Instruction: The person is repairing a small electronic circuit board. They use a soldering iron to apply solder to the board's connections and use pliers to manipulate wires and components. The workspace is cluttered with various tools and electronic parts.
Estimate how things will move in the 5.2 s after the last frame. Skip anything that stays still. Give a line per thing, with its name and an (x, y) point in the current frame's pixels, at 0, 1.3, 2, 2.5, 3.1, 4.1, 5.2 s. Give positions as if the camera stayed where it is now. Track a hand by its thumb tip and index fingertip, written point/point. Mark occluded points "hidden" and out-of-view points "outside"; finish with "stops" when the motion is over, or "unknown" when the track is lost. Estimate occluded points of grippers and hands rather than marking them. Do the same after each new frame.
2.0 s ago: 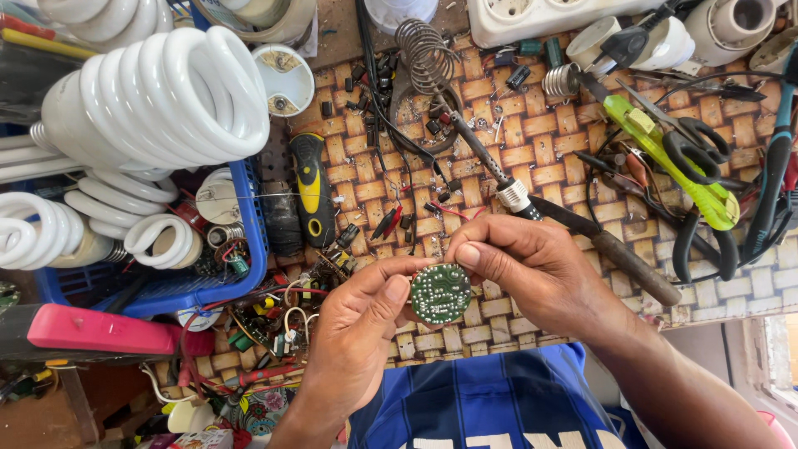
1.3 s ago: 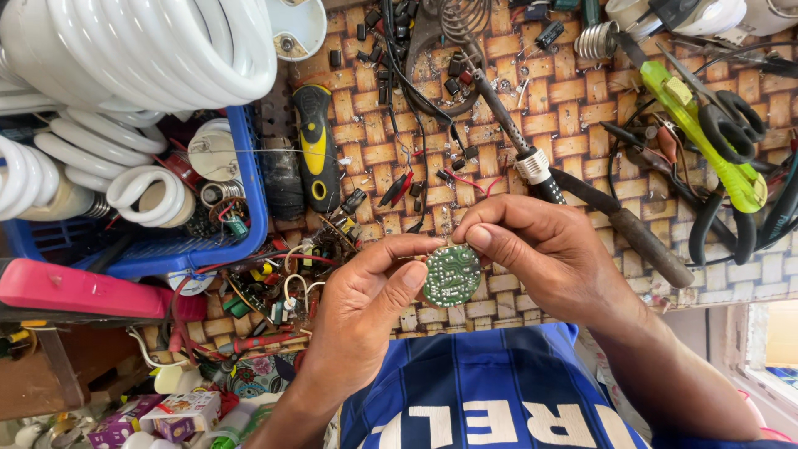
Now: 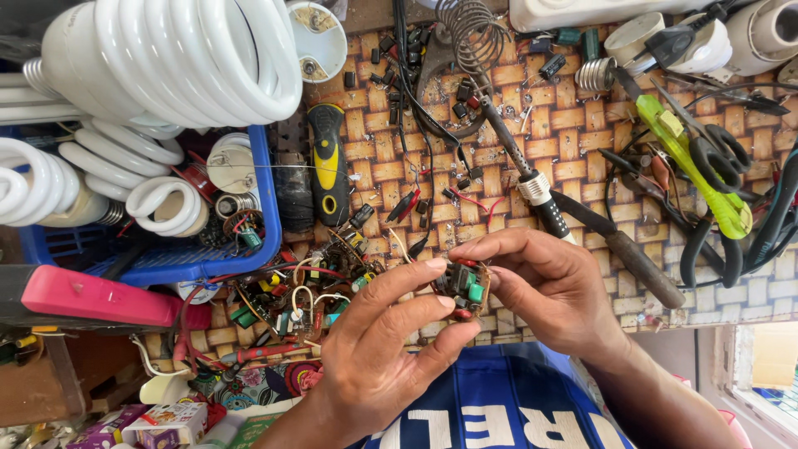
small round green circuit board: (464, 287) (454, 285) (453, 280) (453, 280) (450, 279) (457, 289) (426, 223)
left hand: (470, 327)/(447, 306) (453, 325)/(410, 291) (441, 313)/(424, 283) (442, 311)/(424, 282) (428, 300)/(418, 281) (429, 296)/(435, 288) (416, 258)/(407, 226)
right hand: (488, 276)/(468, 256) (489, 294)/(441, 246) (472, 292)/(448, 241) (475, 284)/(449, 246) (474, 290)/(450, 252) (478, 323)/(483, 313) (532, 216)/(561, 189)

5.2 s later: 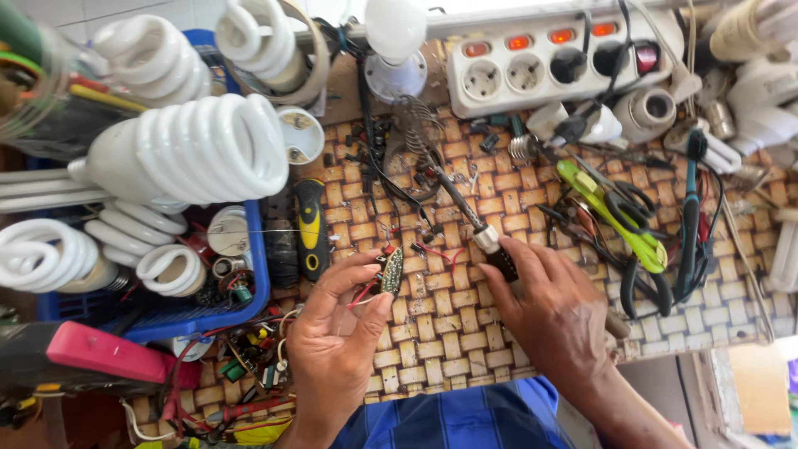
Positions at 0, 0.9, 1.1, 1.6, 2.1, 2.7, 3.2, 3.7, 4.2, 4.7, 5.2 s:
small round green circuit board: (390, 271) (373, 255) (371, 264) (374, 260) (385, 258) (390, 262) (464, 278) (540, 276) (538, 267) (534, 261) (550, 268)
soldering iron: (486, 238) (503, 266) (497, 283) (498, 292) (493, 292) (491, 247) (494, 238) stops
lime green utility knife: (608, 212) (608, 212) (608, 212) (608, 212) (608, 212) (608, 212) (608, 212) (610, 213) (621, 209) (629, 204) (621, 194)
left hand: (384, 300)/(375, 274) (353, 264)/(357, 237) (347, 269)/(357, 245) (350, 270)/(360, 247) (361, 270)/(365, 244) (368, 277)/(358, 243) (444, 291)/(436, 255) (528, 283)/(524, 248) (532, 273)/(530, 237) (528, 265)/(527, 237) (547, 269)/(546, 242)
right hand: (483, 262)/(503, 238) (509, 284)/(512, 267) (501, 294)/(512, 275) (499, 306)/(513, 281) (497, 307)/(509, 279) (503, 266)/(504, 234) (598, 284)/(621, 267) (664, 264)/(674, 239) (611, 244)/(622, 213) (640, 251)/(663, 207) (640, 294)/(678, 275)

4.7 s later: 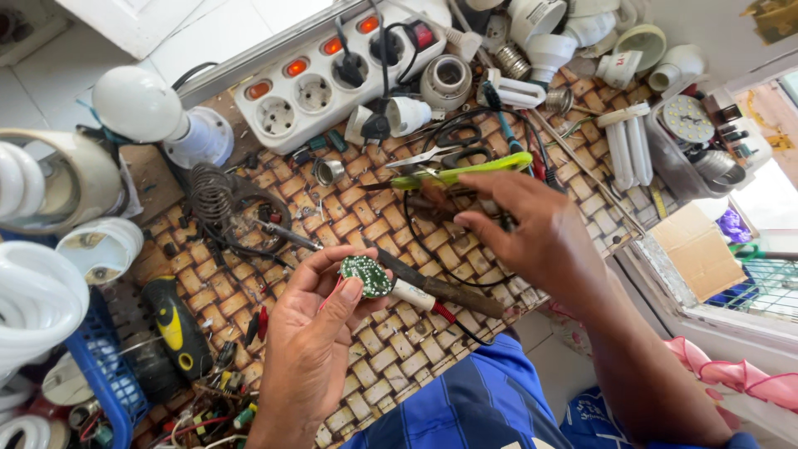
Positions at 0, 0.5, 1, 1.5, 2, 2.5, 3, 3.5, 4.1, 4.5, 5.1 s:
small round green circuit board: (365, 276) (386, 274) (387, 258) (388, 260) (388, 258) (411, 265) (414, 271) (415, 269) (412, 275) (416, 273) (406, 268)
black-handled pliers: hidden (503, 227) (564, 169) stops
left hand: (356, 284)/(354, 254) (378, 279)/(377, 249) (373, 266)/(387, 234) (365, 253)/(370, 263) (368, 247)/(381, 256) (386, 253)/(401, 258) (387, 262)/(393, 259) (390, 266)/(394, 259) (394, 275)/(395, 260) (399, 279)/(395, 262) (387, 269)/(388, 258)
right hand: (458, 223)/(461, 174) (493, 254)/(515, 223) (563, 184)/(573, 163) (471, 205)/(469, 204) (466, 240)/(439, 213) (461, 264)/(444, 250) (463, 261)/(453, 254) (461, 256)/(452, 254) (472, 261)/(458, 252) (444, 269)/(443, 261) (485, 214)/(473, 209)

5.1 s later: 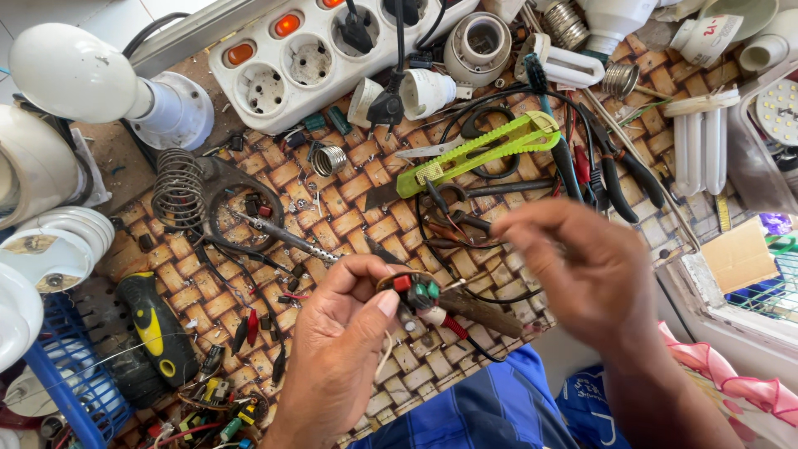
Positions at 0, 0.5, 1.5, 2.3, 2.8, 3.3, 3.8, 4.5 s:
small round green circuit board: (413, 293) (407, 286) (434, 315) (440, 319) (440, 315) (439, 316) (431, 302) (405, 268)
black alligator clip lead: (436, 197) (437, 199) (478, 303) (479, 312) (477, 311) (476, 309) (471, 303) (451, 252)
left hand: (390, 294)/(392, 279) (379, 287)/(384, 268) (450, 356)/(420, 343) (458, 343)/(427, 335) (457, 340)/(426, 332) (455, 341)/(428, 331) (446, 331)/(428, 308) (379, 277)/(395, 244)
right hand: (515, 234)/(500, 225) (443, 223)/(433, 177) (491, 304)/(489, 287) (499, 313)/(496, 296) (495, 315)/(496, 297) (493, 311)/(490, 291) (491, 305)/(485, 286) (566, 205)/(555, 190)

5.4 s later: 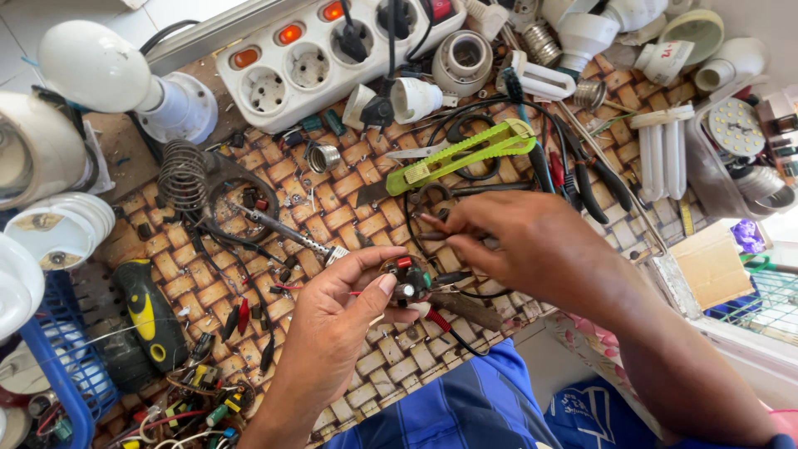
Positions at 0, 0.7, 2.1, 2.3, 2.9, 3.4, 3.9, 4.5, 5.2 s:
worn reddish-brown alligator clip lead: (434, 222) (466, 244) (462, 260) (461, 258) (457, 256) (456, 257) (457, 258) (455, 255) (455, 243)
left hand: (391, 279)/(405, 254) (398, 276)/(415, 253) (396, 275)/(414, 254) (401, 276)/(419, 255) (408, 282)/(426, 256) (407, 281)/(427, 257) (408, 282)/(429, 256) (410, 278)/(429, 254) (382, 267)/(399, 238)
right hand: (448, 247)/(449, 234) (465, 253)/(454, 243) (459, 257)/(451, 245) (465, 260)/(457, 243) (463, 258)/(443, 244) (462, 253)/(443, 249) (466, 245)/(445, 250) (461, 247)/(443, 253) (462, 246)/(442, 228)

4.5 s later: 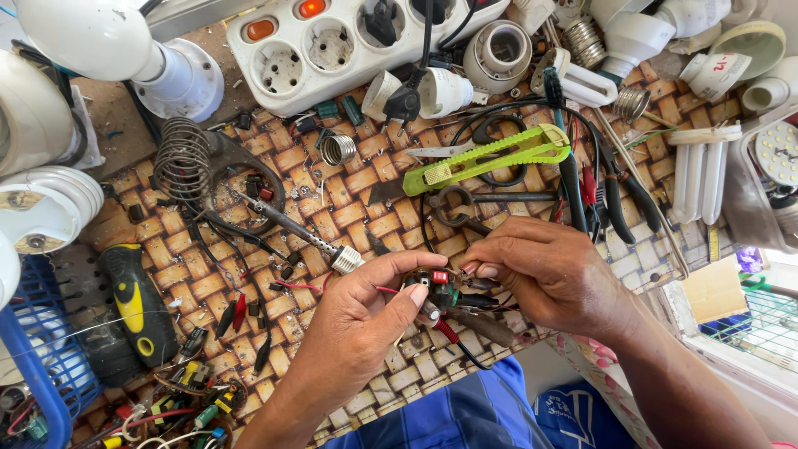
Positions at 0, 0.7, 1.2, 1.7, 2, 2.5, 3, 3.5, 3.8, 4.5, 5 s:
small round green circuit board: (431, 291) (428, 278) (411, 260) (454, 274) (444, 266) (412, 261) (414, 265) (414, 268) (412, 285) (412, 299) (415, 303)
black alligator clip lead: (478, 301) (477, 294) (464, 274) (505, 292) (494, 284) (466, 275) (464, 281) (472, 281) (459, 297) (448, 311) (450, 315)
worn reddish-brown alligator clip lead: (476, 268) (477, 256) (466, 235) (511, 255) (499, 245) (465, 240) (468, 245) (465, 242) (461, 259) (453, 271) (455, 275)
red alligator clip lead: (589, 186) (589, 186) (589, 186) (589, 186) (590, 188) (617, 200) (545, 268) (416, 333) (436, 340) (491, 310) (497, 313)
left hand: (425, 289)/(447, 263) (398, 277)/(417, 244) (372, 263)/(395, 227) (420, 277)/(437, 242) (404, 268)/(428, 237) (372, 264)/(398, 232) (378, 270)/(407, 236) (375, 259)/(402, 245) (382, 288)/(410, 262) (377, 302)/(404, 274) (384, 304)/(407, 280)
right hand: (484, 260)/(463, 264) (486, 259)/(465, 238) (540, 318)/(530, 310) (618, 258)/(612, 250) (628, 216)/(629, 202) (652, 234)/(637, 208) (559, 303)/(563, 284) (414, 372)/(416, 350) (431, 364)/(418, 350) (482, 331)/(478, 312) (487, 339)/(484, 323)

